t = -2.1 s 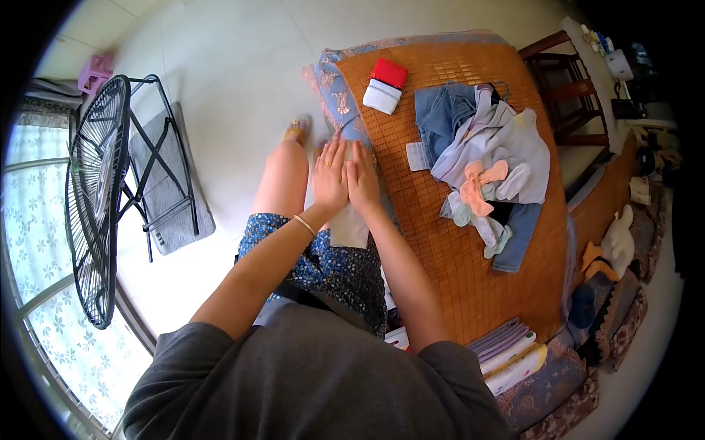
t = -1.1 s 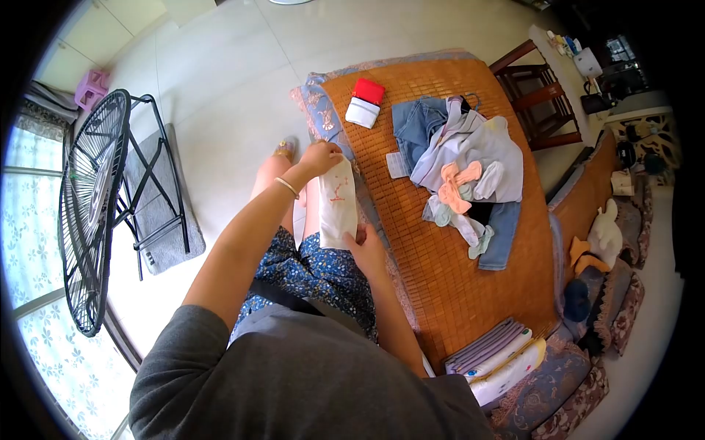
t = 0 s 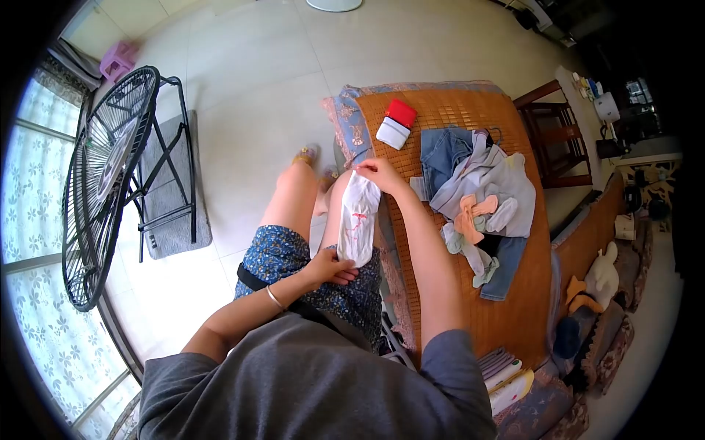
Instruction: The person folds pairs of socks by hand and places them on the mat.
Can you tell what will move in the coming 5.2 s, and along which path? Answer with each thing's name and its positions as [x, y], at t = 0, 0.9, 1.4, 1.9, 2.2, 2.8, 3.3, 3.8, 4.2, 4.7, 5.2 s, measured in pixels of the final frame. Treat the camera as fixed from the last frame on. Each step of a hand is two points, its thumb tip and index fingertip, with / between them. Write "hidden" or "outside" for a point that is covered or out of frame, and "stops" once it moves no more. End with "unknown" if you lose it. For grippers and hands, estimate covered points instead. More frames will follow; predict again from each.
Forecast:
left hand: [353, 261]/[352, 264] [371, 273]/[379, 249] [370, 274]/[378, 249] [343, 223]/[338, 213] [343, 211]/[336, 203] [343, 206]/[341, 204] [344, 200]/[342, 202] [351, 177]/[342, 179] [353, 178]/[347, 183] [348, 176]/[341, 176] [362, 209]/[373, 193]
right hand: [355, 177]/[354, 174] [348, 207]/[355, 194] [352, 211]/[350, 206] [384, 198]/[387, 194] [369, 219]/[371, 204] [358, 216]/[351, 206] [358, 225]/[352, 209] [369, 205]/[383, 206] [358, 217]/[381, 212] [359, 218]/[381, 212] [365, 219]/[385, 209]

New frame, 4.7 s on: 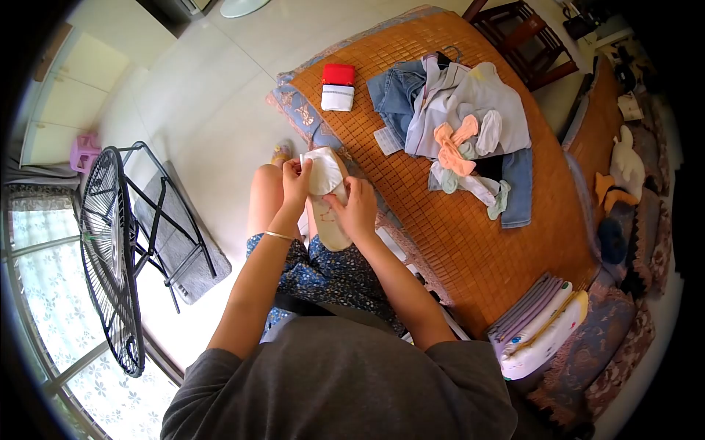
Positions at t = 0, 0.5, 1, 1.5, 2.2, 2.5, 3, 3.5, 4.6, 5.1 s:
left hand: [306, 160]/[301, 162] [329, 186]/[332, 166] [331, 184]/[320, 157] [316, 177]/[307, 152] [321, 181]/[305, 159] [308, 185]/[288, 163] [320, 249]/[331, 228] [319, 219]/[318, 215] [320, 207]/[317, 212] [319, 202]/[313, 203]
right hand: [326, 197]/[347, 182] [331, 196]/[349, 178] [324, 199]/[338, 170] [326, 163]/[323, 146] [319, 172]/[336, 150] [339, 176]/[349, 151] [357, 241]/[336, 230] [338, 209]/[344, 207] [336, 199]/[347, 205] [334, 196]/[343, 198]

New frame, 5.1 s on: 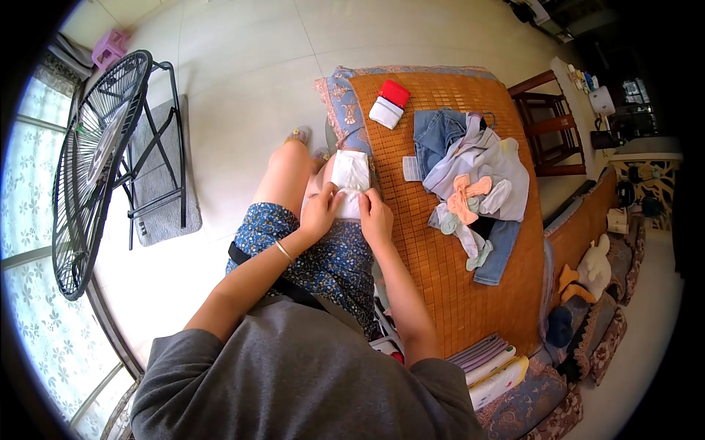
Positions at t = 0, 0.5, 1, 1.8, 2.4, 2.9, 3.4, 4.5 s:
left hand: [342, 195]/[334, 195] [342, 193]/[336, 193] [342, 206]/[333, 207] [338, 203]/[326, 201] [342, 206]/[345, 194] [344, 183]/[339, 181] [344, 178]/[334, 174] [345, 185]/[347, 173]
right hand: [360, 196]/[365, 201] [360, 193]/[366, 200] [359, 206]/[367, 214] [356, 223]/[353, 211] [358, 204]/[361, 194] [361, 178]/[366, 183] [361, 172]/[367, 179] [361, 194]/[361, 178]

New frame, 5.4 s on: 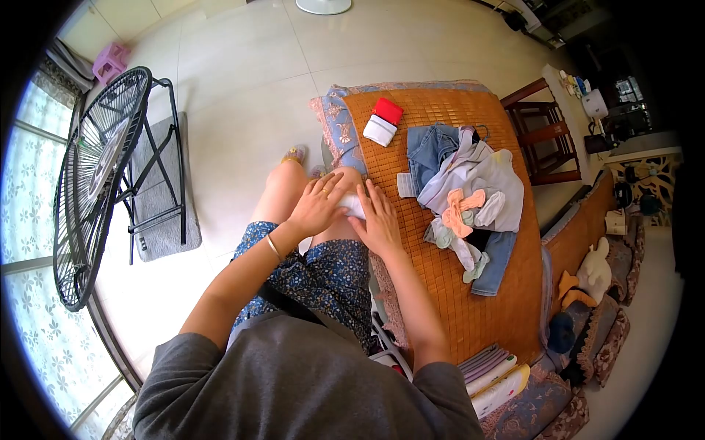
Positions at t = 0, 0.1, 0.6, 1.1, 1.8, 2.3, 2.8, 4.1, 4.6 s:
pair of white socks with red pattern: [350, 205] [350, 204] [349, 203] [352, 209] [353, 198] [348, 204] [347, 197] [346, 194] [335, 191]
left hand: [344, 209]/[349, 180] [345, 208]/[349, 178] [342, 204]/[331, 181] [342, 214]/[340, 193] [355, 217]/[354, 193] [347, 207]/[341, 202] [345, 208]/[344, 197] [342, 204]/[341, 195] [335, 188]/[336, 176]
right hand: [353, 217]/[361, 186] [351, 217]/[361, 185] [355, 207]/[361, 185] [355, 217]/[356, 202] [360, 217]/[370, 203] [363, 218]/[368, 206] [354, 215]/[360, 197] [356, 216]/[361, 199] [345, 227]/[351, 203]

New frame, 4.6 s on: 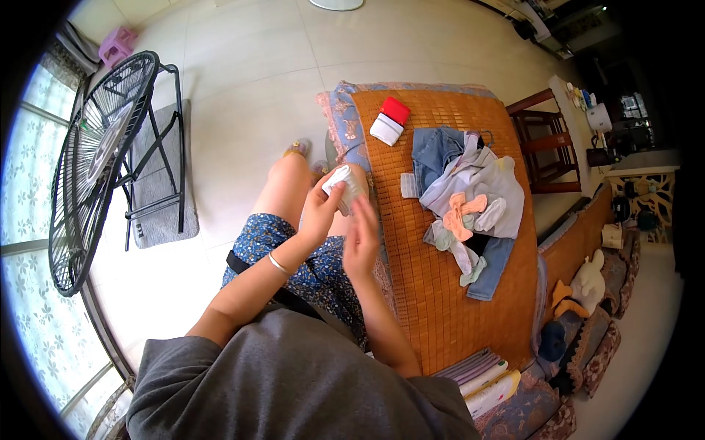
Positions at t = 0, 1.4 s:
pair of white socks with red pattern: [342, 187] [352, 202]
left hand: [342, 184]/[343, 173] [349, 197]/[355, 190]

